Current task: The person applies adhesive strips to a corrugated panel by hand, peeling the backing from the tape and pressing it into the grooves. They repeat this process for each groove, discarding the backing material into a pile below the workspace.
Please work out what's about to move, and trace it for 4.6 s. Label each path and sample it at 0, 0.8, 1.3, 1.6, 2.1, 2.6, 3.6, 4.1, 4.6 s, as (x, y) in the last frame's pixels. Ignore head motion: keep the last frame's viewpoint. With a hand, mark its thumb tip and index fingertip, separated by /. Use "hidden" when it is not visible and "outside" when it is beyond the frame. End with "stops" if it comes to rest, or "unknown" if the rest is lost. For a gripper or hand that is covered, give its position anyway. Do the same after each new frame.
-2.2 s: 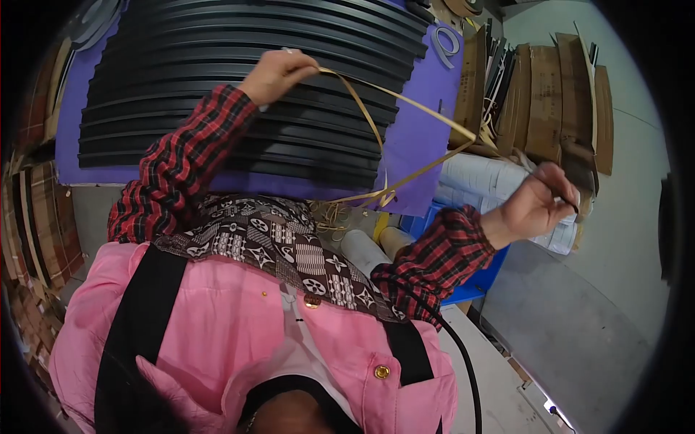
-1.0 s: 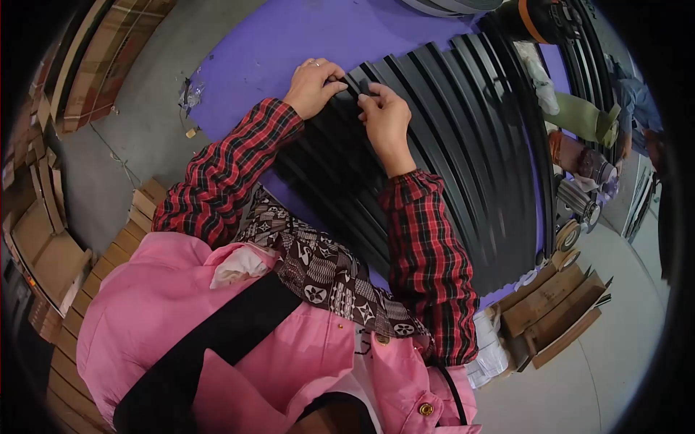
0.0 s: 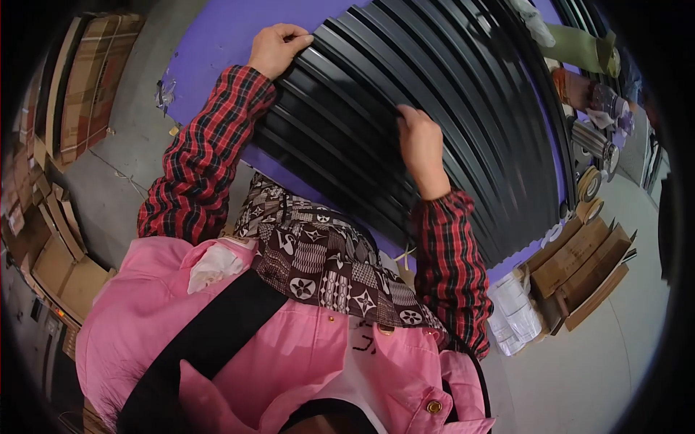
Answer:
black adhesive tape strip: (358, 76) (428, 160) (421, 166) (427, 177) (418, 144) (403, 134) (407, 138) (434, 166) (405, 139)
yellow tape backing paper: (406, 258) (410, 244) (406, 245) (427, 244) (412, 248) (396, 244) (402, 243) (412, 251) (396, 241)
left hand: (308, 39)/(304, 36) (289, 30)/(289, 29) (293, 33)/(291, 34) (294, 34)/(292, 35) (291, 32)/(290, 33) (284, 31)/(285, 31) (283, 31)/(284, 30) (290, 35)/(290, 33) (285, 31)/(284, 31)
right hand: (404, 121)/(402, 106) (455, 207)/(460, 192) (453, 219)/(460, 203) (457, 233)/(467, 220) (469, 215)/(469, 210) (455, 191)/(454, 193) (459, 192)/(458, 195) (483, 223)/(481, 226) (458, 194)/(455, 197)

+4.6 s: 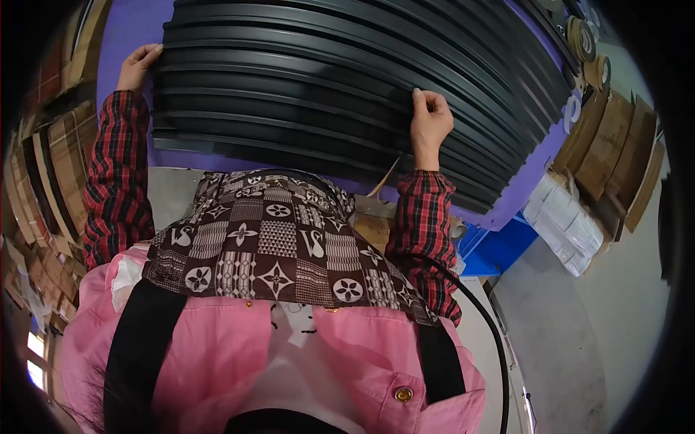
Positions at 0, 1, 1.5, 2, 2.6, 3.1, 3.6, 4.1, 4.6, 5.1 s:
black adhesive tape strip: (315, 62) (421, 135) (497, 173) (515, 187) (481, 134) (480, 130) (512, 180) (532, 205) (578, 260) (590, 323)
yellow tape backing paper: (384, 179) (393, 168) (527, 250) (500, 236) (493, 219) (493, 219) (493, 219) (493, 219) (545, 187) (545, 268)
left hand: (159, 48)/(161, 48) (365, 60)/(364, 53) (494, 224)/(501, 198) (522, 223)/(522, 211) (370, 63)/(367, 58) (365, 66)/(361, 59) (518, 157)/(520, 153) (524, 160)/(525, 157) (537, 174)/(535, 168) (556, 247)/(553, 241)
right hand: (418, 91)/(419, 96) (434, 95)/(434, 92) (575, 312)/(578, 307) (545, 226)/(554, 215) (521, 161)/(521, 161) (519, 158)/(520, 159) (518, 157)/(521, 153) (559, 185)/(560, 181) (587, 298)/(589, 294) (612, 348)/(613, 347)

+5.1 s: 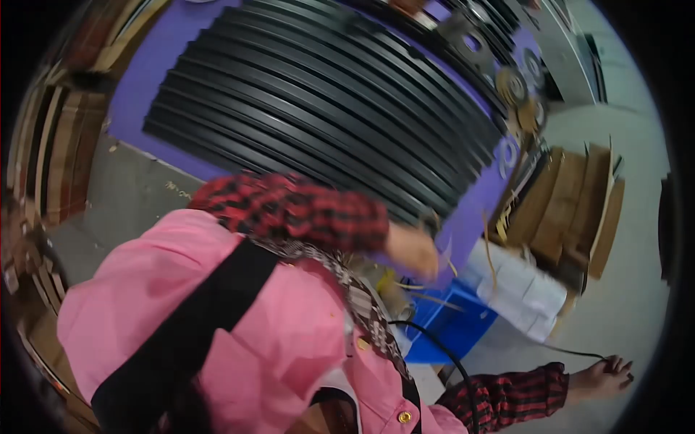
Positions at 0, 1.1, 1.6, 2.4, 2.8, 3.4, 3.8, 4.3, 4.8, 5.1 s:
black adhesive tape strip: (570, 352) (197, 54) (261, 67) (273, 91) (285, 91) (395, 182) (404, 181) (400, 149) (391, 146) (427, 228)
yellow tape backing paper: (445, 277) hidden (323, 154) (326, 191) (317, 201) (473, 269) (473, 279) (398, 263) stops
left hand: (420, 209)/(421, 209) (192, 51)/(192, 53) (193, 53)/(194, 54) (186, 59)/(188, 59) (186, 58)/(188, 59) (289, 114)/(295, 115) (461, 258)/(461, 244) (326, 97)/(326, 95) (292, 88)/(292, 84) (308, 84)/(308, 81)
right hand: (625, 361)/(627, 357) (200, 51)/(203, 53) (325, 94)/(322, 88) (340, 116)/(343, 119) (354, 116)/(353, 117) (567, 352)/(570, 348) (529, 273)/(541, 259) (442, 183)/(442, 181) (443, 178)/(446, 181) (444, 178)/(447, 179)

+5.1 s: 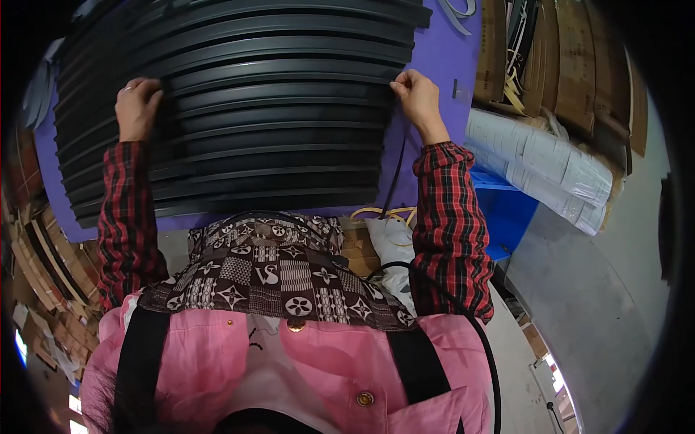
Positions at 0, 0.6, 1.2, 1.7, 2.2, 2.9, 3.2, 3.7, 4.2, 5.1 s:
black adhesive tape strip: (399, 157) (393, 154) (498, 169) (578, 239) (56, 128) (63, 133) (75, 124) (142, 94) (149, 89) (247, 93)
yellow tape backing paper: (380, 210) (380, 210) (414, 97) (389, 61) hidden hidden hidden (292, 163) (298, 160) (283, 145)
left hand: (158, 88)/(158, 83) (389, 81)/(387, 76) (407, 130)/(408, 130) (143, 57)/(159, 56) (54, 143)/(55, 138) (57, 136)/(60, 136) (60, 133)/(63, 130) (64, 132)/(66, 129) (64, 136)/(66, 133) (58, 132)/(58, 130)
right hand: (398, 82)/(403, 81) (398, 83)/(399, 79) (565, 181)/(568, 166) (618, 370)/(616, 368) (32, 113)/(35, 104) (61, 130)/(65, 129) (90, 117)/(87, 112) (210, 60)/(210, 58) (222, 62)/(232, 65) (276, 130)/(285, 129)

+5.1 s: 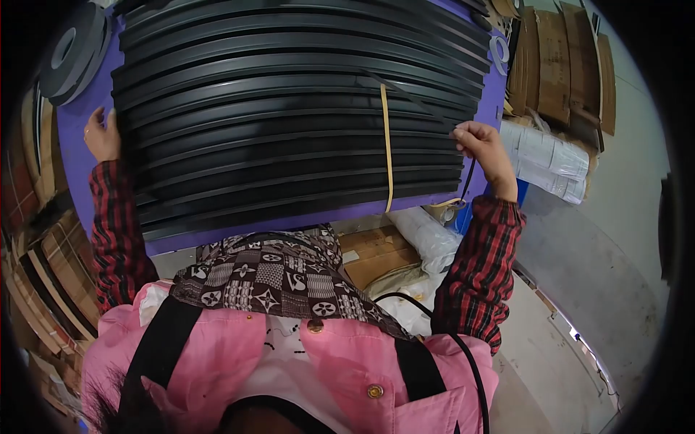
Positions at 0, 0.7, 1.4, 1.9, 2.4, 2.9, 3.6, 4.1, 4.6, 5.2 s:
black adhesive tape strip: (424, 106) (423, 87) (450, 97) (427, 88) (427, 85) (468, 130) (531, 139) (566, 177) (468, 208) (128, 89)
yellow tape backing paper: (388, 146) (455, 135) (477, 183) (459, 161) (460, 160) (460, 161) (519, 176) (520, 126) (411, 233) (275, 173)
left hand: (111, 109)/(107, 108) (418, 126)/(407, 104) (495, 158)/(486, 147) (344, 70)/(340, 65) (346, 70)/(343, 65) (468, 94)/(467, 91) (510, 130)/(509, 132) (478, 95)/(475, 90) (396, 140)/(391, 135) (121, 94)/(120, 93)
right hand: (456, 135)/(451, 134) (479, 97)/(477, 93) (488, 116)/(486, 109) (472, 99)/(472, 98) (470, 95)/(471, 95) (473, 98)/(473, 95) (560, 121)/(561, 115) (606, 225)/(605, 223) unknown

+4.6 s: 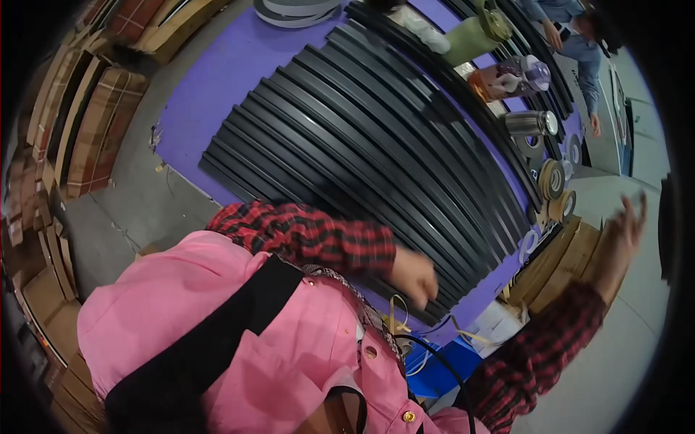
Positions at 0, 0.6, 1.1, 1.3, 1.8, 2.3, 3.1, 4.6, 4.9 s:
black adhesive tape strip: (440, 325) (302, 66) (325, 73) (368, 107) (375, 131) (376, 132) (454, 244) (460, 221) (460, 220)
yellow tape backing paper: (399, 315) (352, 217) (361, 198) (425, 214) (418, 221) (417, 217) (469, 361) (471, 281) (471, 279)
left hand: (431, 253)/(429, 249) (295, 63)/(294, 60) (298, 60)/(295, 61) (297, 59)/(295, 61) (282, 59)/(282, 61) (286, 56)/(286, 53) (462, 308)/(476, 284) (389, 139)/(389, 135) (389, 139)/(388, 135)
right hand: (623, 233)/(632, 217) (307, 65)/(309, 70) (351, 90)/(350, 85) (429, 157)/(427, 149) (427, 172)/(425, 175) (427, 173)/(427, 178) (530, 390)/(533, 387) (491, 255)/(491, 257) (490, 254)/(490, 256)

